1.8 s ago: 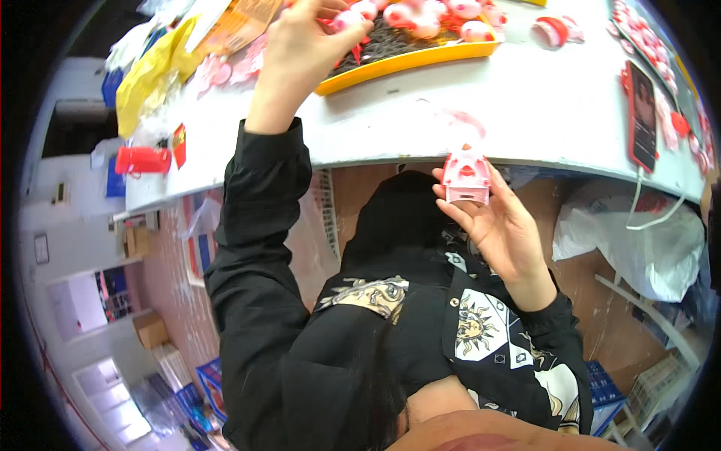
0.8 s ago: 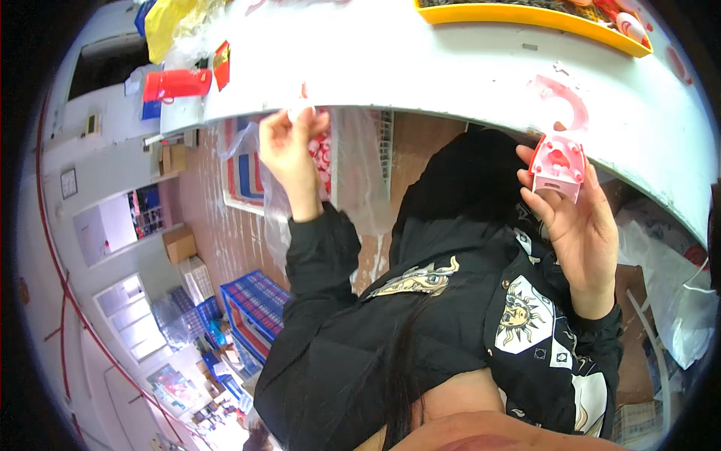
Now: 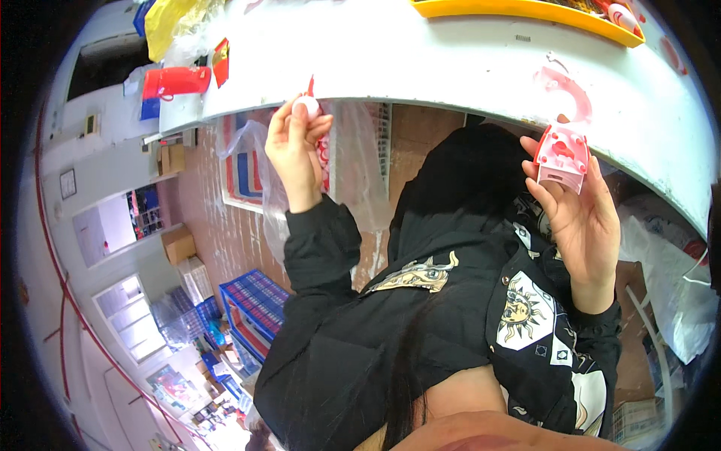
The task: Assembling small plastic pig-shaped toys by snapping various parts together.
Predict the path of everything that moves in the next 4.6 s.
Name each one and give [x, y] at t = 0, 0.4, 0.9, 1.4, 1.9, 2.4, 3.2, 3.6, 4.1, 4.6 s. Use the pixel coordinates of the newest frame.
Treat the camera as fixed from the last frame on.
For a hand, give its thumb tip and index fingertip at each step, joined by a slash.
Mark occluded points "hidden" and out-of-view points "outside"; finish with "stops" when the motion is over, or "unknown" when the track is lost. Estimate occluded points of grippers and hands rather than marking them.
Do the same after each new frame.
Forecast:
pink pig toy front shell with ring-shaped face opening: [563, 149] [555, 159] [554, 160] [521, 158] [535, 175] [529, 180] [526, 178] [527, 178] [521, 174] [517, 171]
pink ball face piece with red stem: [308, 107] [324, 102] [308, 69] [512, 142] [556, 155] [553, 149] [543, 140] [545, 143] [536, 139] [315, 38]
left hand: [304, 108]/[303, 96] [291, 103]/[323, 92] [321, 76]/[301, 57] [480, 164]/[510, 111] [510, 148]/[561, 130] [503, 141]/[560, 132] [514, 156]/[529, 121] [522, 160]/[533, 111] [517, 152]/[524, 115] [313, 52]/[306, 20]
right hand: [597, 161]/[556, 125] [589, 171]/[551, 137] [586, 171]/[548, 137] [565, 174]/[523, 141] [575, 189]/[533, 153] [569, 187]/[528, 162] [562, 190]/[530, 160] [554, 192]/[531, 157] [547, 182]/[524, 152] [552, 184]/[522, 153]

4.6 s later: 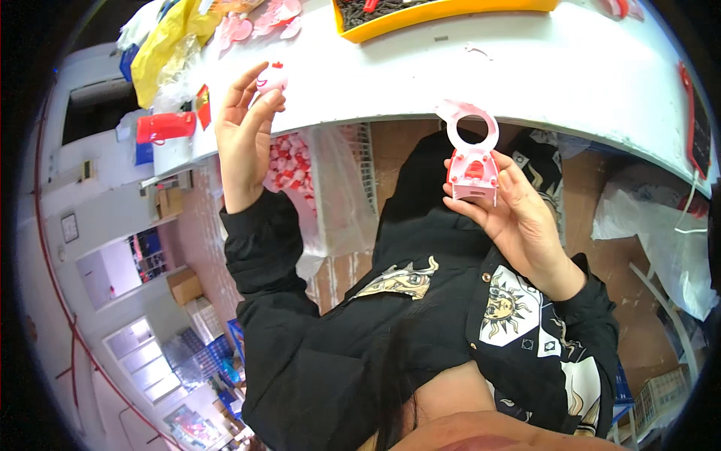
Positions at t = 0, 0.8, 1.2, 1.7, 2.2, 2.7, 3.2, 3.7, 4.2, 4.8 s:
pink pig toy front shell with ring-shaped face opening: [473, 167] [462, 161] [462, 164] [466, 164] [478, 168] [479, 165] [470, 180] [487, 160] [529, 92] [521, 85]
pink ball face piece with red stem: [272, 81] [269, 110] [285, 112] [361, 104] [459, 127] [467, 128] [471, 140] [485, 114] [532, 43] [527, 47]
left hand: [273, 94]/[264, 65] [271, 114]/[267, 101] [267, 114]/[275, 91] [361, 112]/[352, 66] [459, 150]/[448, 98] [469, 148]/[471, 99] [461, 160]/[461, 123] [463, 161]/[476, 138] [520, 87]/[521, 74] outside
right hand: [509, 171]/[477, 148] [496, 164]/[464, 148] [497, 166]/[464, 148] [500, 167]/[466, 146] [512, 171]/[469, 147] [507, 165]/[470, 143] [506, 182]/[467, 156] [526, 158]/[484, 137] [566, 92]/[526, 67] [561, 94]/[518, 65]

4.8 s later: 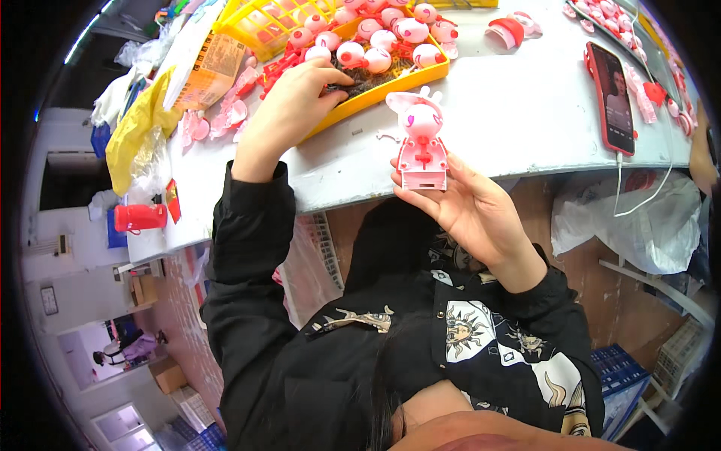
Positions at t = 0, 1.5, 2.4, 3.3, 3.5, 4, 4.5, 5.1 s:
pink pig toy front shell with ring-shaped face opening: [422, 156] [437, 158] [438, 167] [436, 178] [431, 183] [421, 176] [419, 190] [417, 192]
pink ball face piece with red stem: [422, 121] [436, 123] [438, 130] [437, 142] [431, 146] [425, 139] [418, 138] [412, 140]
thin pale pink toy arms piece: [389, 136] [392, 136] [370, 128] [327, 67] [327, 57] [376, 98] [444, 168] [439, 171]
left hand: [343, 94]/[346, 78] [382, 135]/[379, 127] [389, 135]/[390, 127] [332, 75]/[329, 72] [322, 59]/[328, 60] [411, 155]/[417, 139] [416, 168]/[432, 156] [410, 170]/[426, 159]
right hand: [456, 152]/[419, 138] [470, 157]/[432, 147] [472, 168]/[433, 149] [472, 181]/[432, 162] [466, 186]/[426, 166] [457, 175]/[418, 157] [452, 178]/[416, 159] [448, 179]/[410, 164]

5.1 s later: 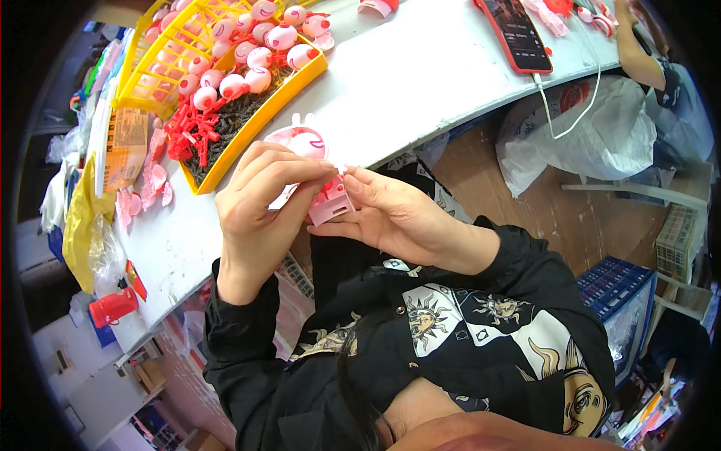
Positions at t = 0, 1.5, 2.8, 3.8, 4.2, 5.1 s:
pink pig toy front shell with ring-shaped face opening: [329, 196] [335, 177] [328, 176] [331, 179] stops
pink ball face piece with red stem: [306, 148] [315, 136] [315, 143] stops
thin pale pink toy arms piece: [337, 169] [337, 151] [322, 164] stops
left hand: [314, 178]/[322, 162] [333, 196]/[331, 150] [267, 173]/[256, 161] [252, 166]/[253, 167] [252, 171]/[246, 162] [261, 178]/[258, 164]
right hand: [353, 172]/[315, 171] [362, 159]/[327, 155] [361, 163]/[329, 159] [364, 164]/[328, 161] stops

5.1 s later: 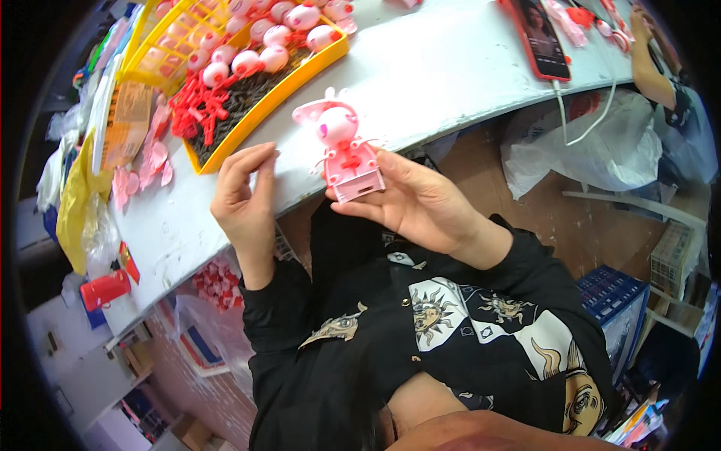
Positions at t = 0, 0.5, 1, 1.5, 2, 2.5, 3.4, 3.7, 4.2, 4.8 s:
pink pig toy front shell with ring-shaped face opening: [350, 162] [355, 170] [356, 171] [357, 184] [358, 179] [360, 164] [370, 163] [365, 163] [356, 172] [346, 183]
pink ball face piece with red stem: [337, 126] [334, 128] [341, 126] [339, 139] [352, 133] [365, 121] [376, 115] [373, 120] [362, 129] [349, 140]
thin pale pink toy arms piece: [344, 149] [351, 148] [359, 149] [357, 161] [364, 157] [363, 146] [373, 146] [370, 146] [360, 155] [349, 166]
pink and red pig toy back shell: [153, 162] [153, 162] [153, 162] [153, 162] [153, 162] [153, 162] [152, 154] [145, 172] [197, 194] [184, 189]
left hand: [269, 160]/[266, 146] [331, 175]/[335, 155] [337, 178]/[351, 156] [334, 190]/[349, 166] [339, 185]/[354, 152] [130, 150]/[123, 137] [148, 171]/[145, 152] [149, 182]/[140, 168] [169, 214]/[163, 196] [195, 197]/[172, 188]
right hand: [386, 151]/[349, 146] [384, 152]/[346, 145] [379, 163]/[343, 151] [380, 170]/[336, 169] [384, 170]/[340, 163] [394, 162]/[348, 152] [406, 165]/[356, 145] [397, 166]/[349, 145] unknown

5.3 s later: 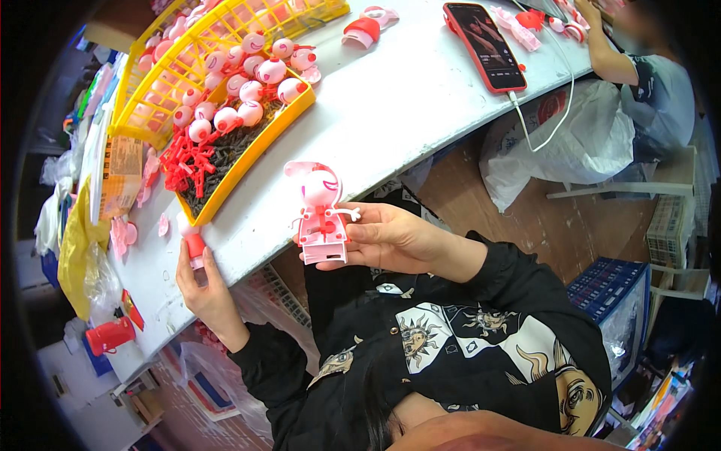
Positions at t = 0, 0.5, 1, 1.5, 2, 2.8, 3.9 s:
pink pig toy front shell with ring-shaped face opening: [321, 227] [314, 231] [259, 195] [254, 209] [258, 203] [272, 187] [268, 174]
pink ball face piece with red stem: [320, 188] [313, 192] [262, 158] [248, 177] [241, 167] hidden hidden
thin pale pink toy arms piece: [323, 212] [317, 216] [261, 183] [251, 209] [250, 210] [267, 194] [253, 176]
pink and red pig toy back shell: [193, 239] [190, 241] [211, 197] [203, 203] [221, 196] [243, 180] [236, 165]
left hand: [204, 250]/[184, 242] [201, 250]/[183, 244] [235, 252]/[185, 224] [220, 256]/[188, 217] [242, 241]/[201, 210] [248, 230]/[216, 198] [232, 205]/[219, 174]
right hand: [347, 225]/[309, 216] [343, 228]/[303, 217] [278, 208]/[254, 185] [267, 234]/[248, 192] [264, 228]/[250, 185] [273, 220]/[255, 176] [270, 199]/[262, 165]

